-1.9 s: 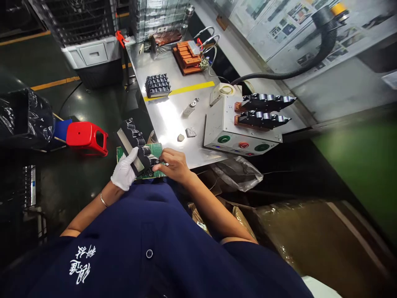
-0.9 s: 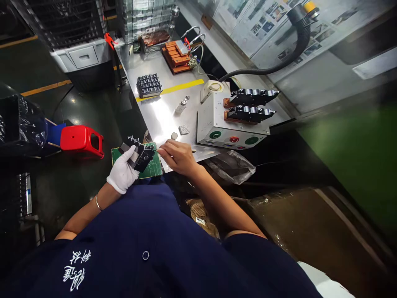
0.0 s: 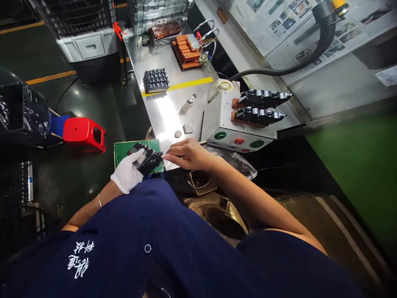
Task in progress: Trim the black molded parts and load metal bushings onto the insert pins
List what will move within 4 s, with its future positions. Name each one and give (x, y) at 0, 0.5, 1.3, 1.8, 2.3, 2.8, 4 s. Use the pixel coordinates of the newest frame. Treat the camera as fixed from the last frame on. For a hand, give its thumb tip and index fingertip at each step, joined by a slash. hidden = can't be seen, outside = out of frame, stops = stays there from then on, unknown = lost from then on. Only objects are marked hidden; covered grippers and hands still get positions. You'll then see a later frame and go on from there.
black molded part: (145, 158) (123, 140) (136, 144) (137, 147) (136, 147) (133, 146) (125, 139)
thin metal trimming knife: (163, 156) (164, 137) (163, 142) (162, 146) (163, 146) (165, 144) (174, 138)
left hand: (144, 151)/(147, 148) (124, 143)/(126, 129) (129, 142)/(137, 133) (133, 144)/(140, 134) (135, 147)/(140, 135) (137, 147)/(137, 135) (145, 145)/(136, 131)
right hand: (164, 158)/(173, 163) (166, 134)/(156, 137) unknown

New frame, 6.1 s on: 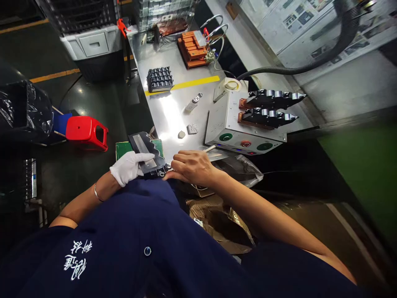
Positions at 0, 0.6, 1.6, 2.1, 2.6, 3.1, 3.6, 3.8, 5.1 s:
black molded part: (147, 154) (150, 159) (151, 179) (150, 175) (149, 175) (148, 173) (150, 178) (151, 177) (152, 170)
thin metal trimming knife: (170, 169) (173, 176) (163, 160) (163, 163) (163, 168) (167, 165) (168, 173) (175, 174) (171, 172)
left hand: (153, 156)/(156, 156) (149, 150)/(156, 154) (161, 163)/(158, 167) (154, 158)/(153, 164) (154, 157)/(151, 166) (153, 153)/(149, 162) (160, 159)/(154, 168) (161, 161)/(154, 170) (155, 145)/(146, 159)
right hand: (162, 178)/(178, 169) (162, 176)/(157, 159) (163, 157)/(160, 160) (165, 163)/(176, 175) (166, 167)/(178, 178) (168, 165)/(175, 176) (172, 173)/(186, 183) (179, 180)/(180, 185) (175, 176)/(178, 181)

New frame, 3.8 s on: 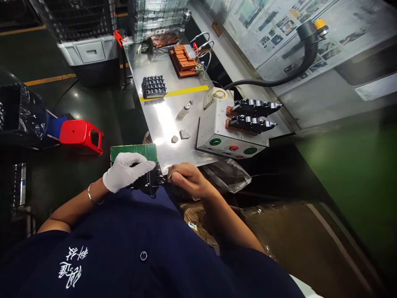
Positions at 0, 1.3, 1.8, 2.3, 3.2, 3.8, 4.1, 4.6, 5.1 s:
black molded part: (145, 179) (145, 170) (142, 171) (141, 172) (149, 174) (145, 172) (144, 169) (165, 162) (160, 115)
thin metal trimming knife: (167, 175) (163, 173) (163, 158) (159, 166) (166, 181) (161, 177) (166, 176) (186, 170) (186, 154)
left hand: (154, 163)/(148, 172) (149, 147)/(140, 162) (148, 142)/(147, 153) (148, 143)/(144, 157) (149, 153)/(143, 164) (148, 152)/(143, 162) (147, 143)/(142, 155) unknown
right hand: (171, 181)/(172, 186) (167, 177)/(170, 182) (165, 159)/(164, 164) (161, 165)/(165, 176) (167, 185)/(172, 194) (153, 193)/(170, 188) (164, 175)/(171, 179) (185, 161)/(177, 166) (187, 150)/(189, 155)

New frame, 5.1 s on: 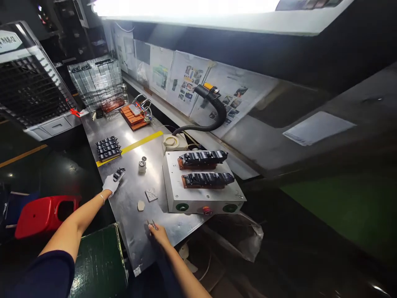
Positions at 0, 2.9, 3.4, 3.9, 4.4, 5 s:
black molded part: (118, 175) (116, 160) stops
black molded part: (203, 158) (93, 257) (94, 255) (97, 254) (98, 254) (89, 257)
thin metal trimming knife: (151, 225) (155, 233) stops
small folded white cloth: (151, 195) hidden (111, 272) (102, 279) (102, 275) (142, 212)
left hand: (121, 179)/(118, 177) (93, 272)/(84, 264) (85, 257)/(95, 260) (92, 257)/(91, 271) (91, 258)/(90, 271) (85, 257)/(90, 267)

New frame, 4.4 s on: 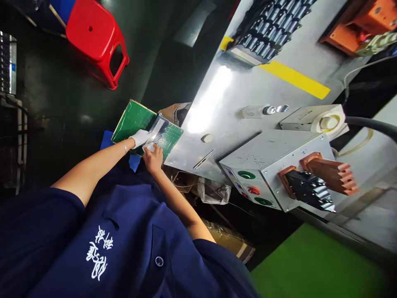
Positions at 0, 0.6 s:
small folded white cloth: (150, 147) (211, 140)
right hand: (144, 152)/(144, 146) (204, 142)/(211, 138)

